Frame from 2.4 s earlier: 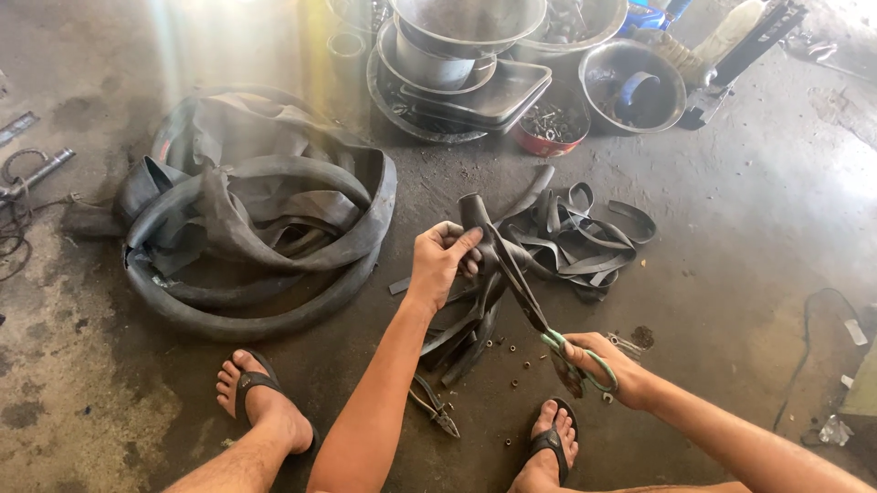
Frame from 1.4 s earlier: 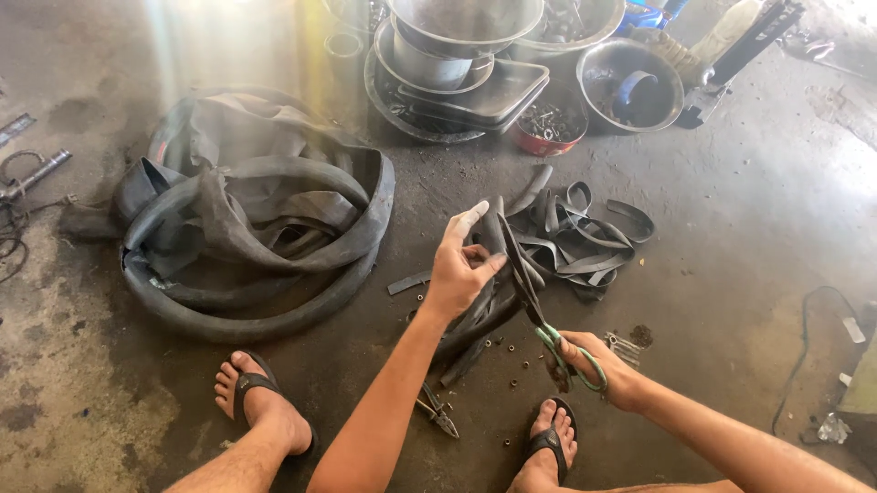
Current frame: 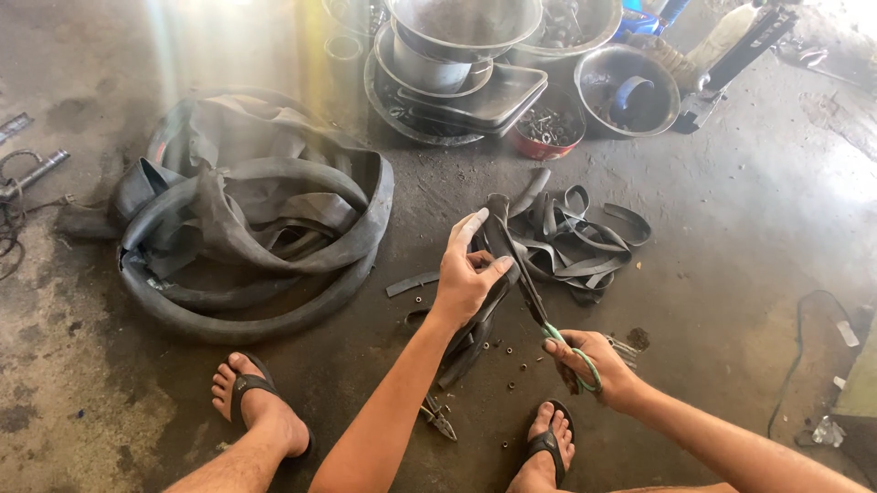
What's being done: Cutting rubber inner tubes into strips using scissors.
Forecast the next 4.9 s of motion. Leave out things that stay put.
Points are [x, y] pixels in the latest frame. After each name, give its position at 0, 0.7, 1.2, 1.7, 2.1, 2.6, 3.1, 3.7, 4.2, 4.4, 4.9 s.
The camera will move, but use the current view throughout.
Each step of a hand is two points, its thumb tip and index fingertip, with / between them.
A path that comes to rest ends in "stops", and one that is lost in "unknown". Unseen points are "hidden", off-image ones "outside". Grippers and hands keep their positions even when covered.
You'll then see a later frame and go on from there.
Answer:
large green-handled scissors: [541, 315] [543, 309] [547, 310] [573, 283] [549, 231] [541, 339] [535, 333] [536, 326] [533, 328] [531, 325] [532, 312]
length of black rubber inner tube: [496, 253] [504, 253] [510, 258] [505, 280] [505, 280] [505, 280] [505, 280] [505, 280] [505, 280] [505, 280] [497, 280]
narrow black rubber strip: hidden hidden hidden [457, 236] [381, 197] [395, 326] [355, 267] [532, 127] [632, 120] [630, 199] [630, 199]
left hand: [510, 260]/[487, 210] [516, 269]/[498, 217] [519, 275]/[507, 221] [468, 249]/[449, 201] [397, 198]/[396, 172] [427, 360]/[422, 337] [347, 255]/[351, 257] outside [672, 62]/[650, 18] [570, 186]/[560, 159] [451, 335]/[444, 320]
right hand: [546, 342]/[558, 365] [550, 337]/[559, 361] [552, 335]/[561, 359] [574, 315]/[583, 332] [534, 249]/[560, 270] [521, 345]/[529, 356] [515, 336]/[517, 349] [513, 331]/[517, 341] [510, 331]/[513, 342] [508, 329]/[510, 339] [511, 315]/[508, 327]

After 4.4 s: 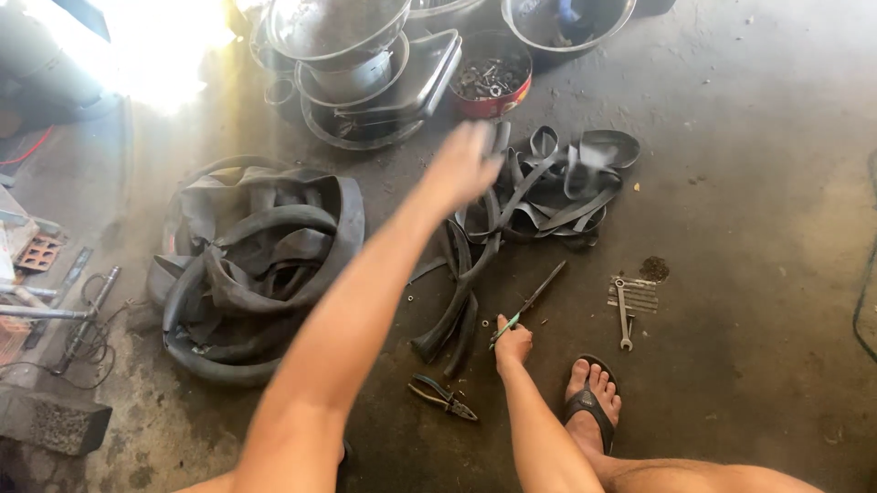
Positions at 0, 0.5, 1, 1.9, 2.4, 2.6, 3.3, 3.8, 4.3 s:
large green-handled scissors: [525, 308] [518, 295] [515, 192] [649, 224] [507, 202] [507, 201] [653, 219] [543, 219] [497, 216]
length of black rubber inner tube: [480, 266] [473, 268] [423, 221] [510, 279] [454, 262] [446, 262] [514, 285] [434, 242] [454, 262]
left hand: [500, 165]/[487, 141] [433, 328]/[427, 314] [423, 214]/[419, 185] [420, 348]/[424, 339] [448, 235]/[461, 229] [442, 239]/[453, 236] [456, 375]/[460, 359] [429, 247]/[445, 249] [450, 263]/[457, 256]
right hand: [500, 315]/[507, 325] [495, 301]/[497, 314] [487, 240]/[471, 239] [591, 219]/[595, 209] [475, 272]/[476, 255] [464, 277]/[480, 260] [581, 219]/[595, 223] [517, 235]/[512, 241] [457, 262]/[471, 254]

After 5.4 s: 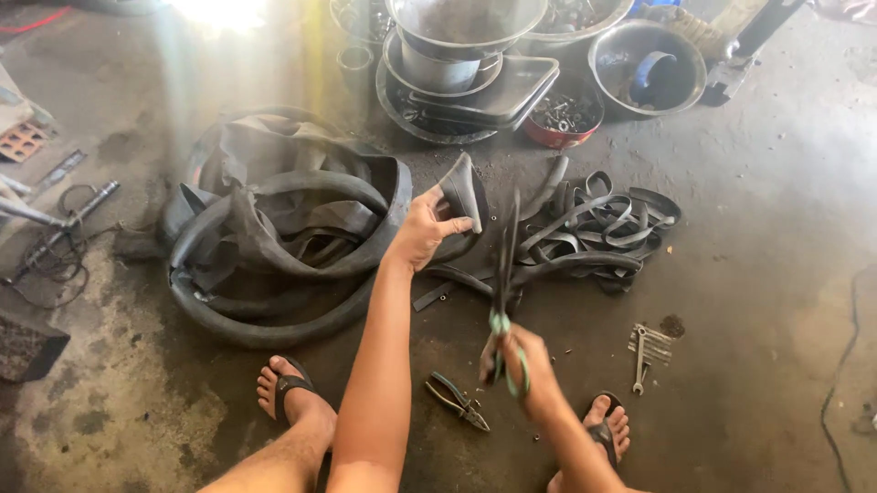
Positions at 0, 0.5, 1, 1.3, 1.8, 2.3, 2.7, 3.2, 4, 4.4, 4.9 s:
large green-handled scissors: [502, 299] [476, 342] [489, 329] [495, 326] stops
length of black rubber inner tube: [463, 199] [461, 215] [486, 231] [497, 239] [495, 236] stops
left hand: [472, 221]/[470, 183] [461, 239]/[461, 207] [478, 265]/[487, 227] [490, 277]/[496, 236] [487, 278]/[495, 232] [487, 277]/[494, 230] [486, 276]/[498, 224] [485, 265]/[492, 231] [490, 287]/[501, 215] [490, 284]/[499, 212] [486, 249]/[495, 214]
right hand: [507, 333]/[494, 355] [489, 376]/[477, 401] [495, 368]/[484, 384] [501, 363]/[487, 377] [500, 363]/[493, 380] [494, 362]/[496, 378] stops

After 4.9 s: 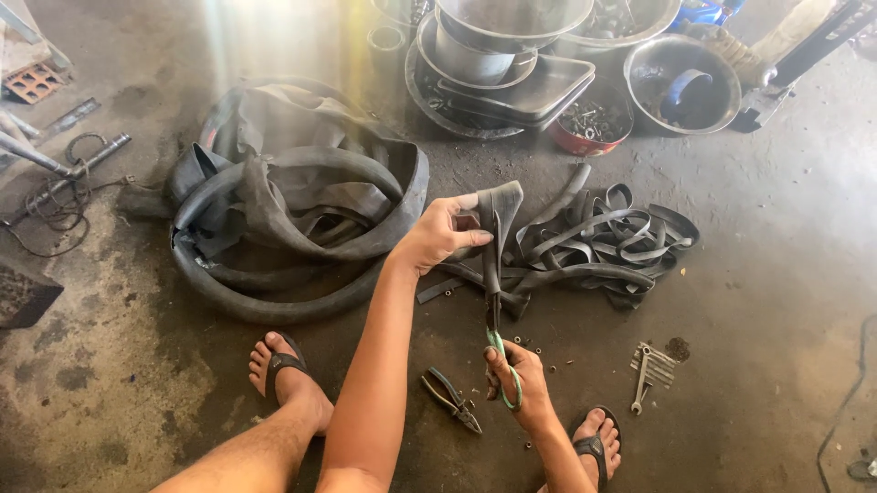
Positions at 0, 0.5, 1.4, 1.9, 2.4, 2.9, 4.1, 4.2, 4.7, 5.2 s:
left hand: [489, 240]/[498, 205] [493, 277]/[505, 210] [493, 247]/[500, 212] [497, 272]/[506, 205] [497, 272]/[503, 207] [498, 254]/[503, 207] [497, 272]/[511, 206] stops
right hand: [486, 349]/[489, 368] [499, 349]/[494, 368] [489, 348]/[495, 367] [502, 350]/[490, 367] [495, 347]/[496, 367] [489, 348]/[498, 367] [518, 351]/[494, 370] [519, 353]/[493, 373] [512, 348]/[498, 369] [506, 351]/[503, 366]

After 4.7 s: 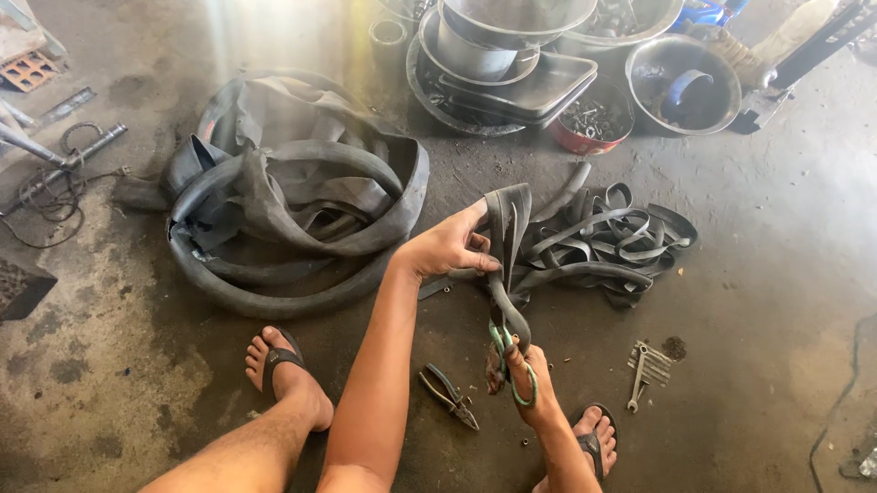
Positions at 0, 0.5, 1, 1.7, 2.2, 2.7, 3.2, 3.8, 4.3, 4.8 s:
left hand: [499, 272]/[515, 205] [495, 270]/[512, 204] [484, 234]/[495, 200] [493, 269]/[500, 202] [494, 266]/[500, 202] [487, 248]/[498, 197] [489, 266]/[500, 198] [490, 262]/[497, 197] [494, 254]/[506, 204] [500, 265]/[509, 198]
right hand: [511, 347]/[496, 368] [505, 350]/[501, 364] [503, 357]/[499, 366] [504, 349]/[497, 364] [497, 349]/[497, 361] [499, 353]/[496, 366] [498, 349]/[501, 363] [491, 349]/[496, 364] [495, 350]/[499, 363] [498, 344]/[496, 354]

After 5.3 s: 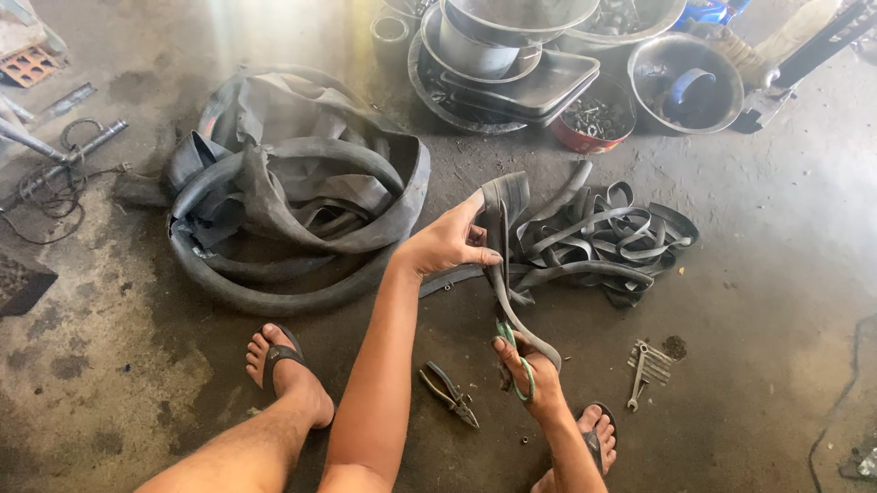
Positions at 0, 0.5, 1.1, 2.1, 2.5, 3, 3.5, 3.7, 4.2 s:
left hand: [499, 263]/[508, 198] [505, 251]/[514, 199] [509, 263]/[513, 199] [512, 260]/[524, 198] [508, 261]/[516, 199] [510, 247]/[517, 200] [511, 259]/[523, 196] stops

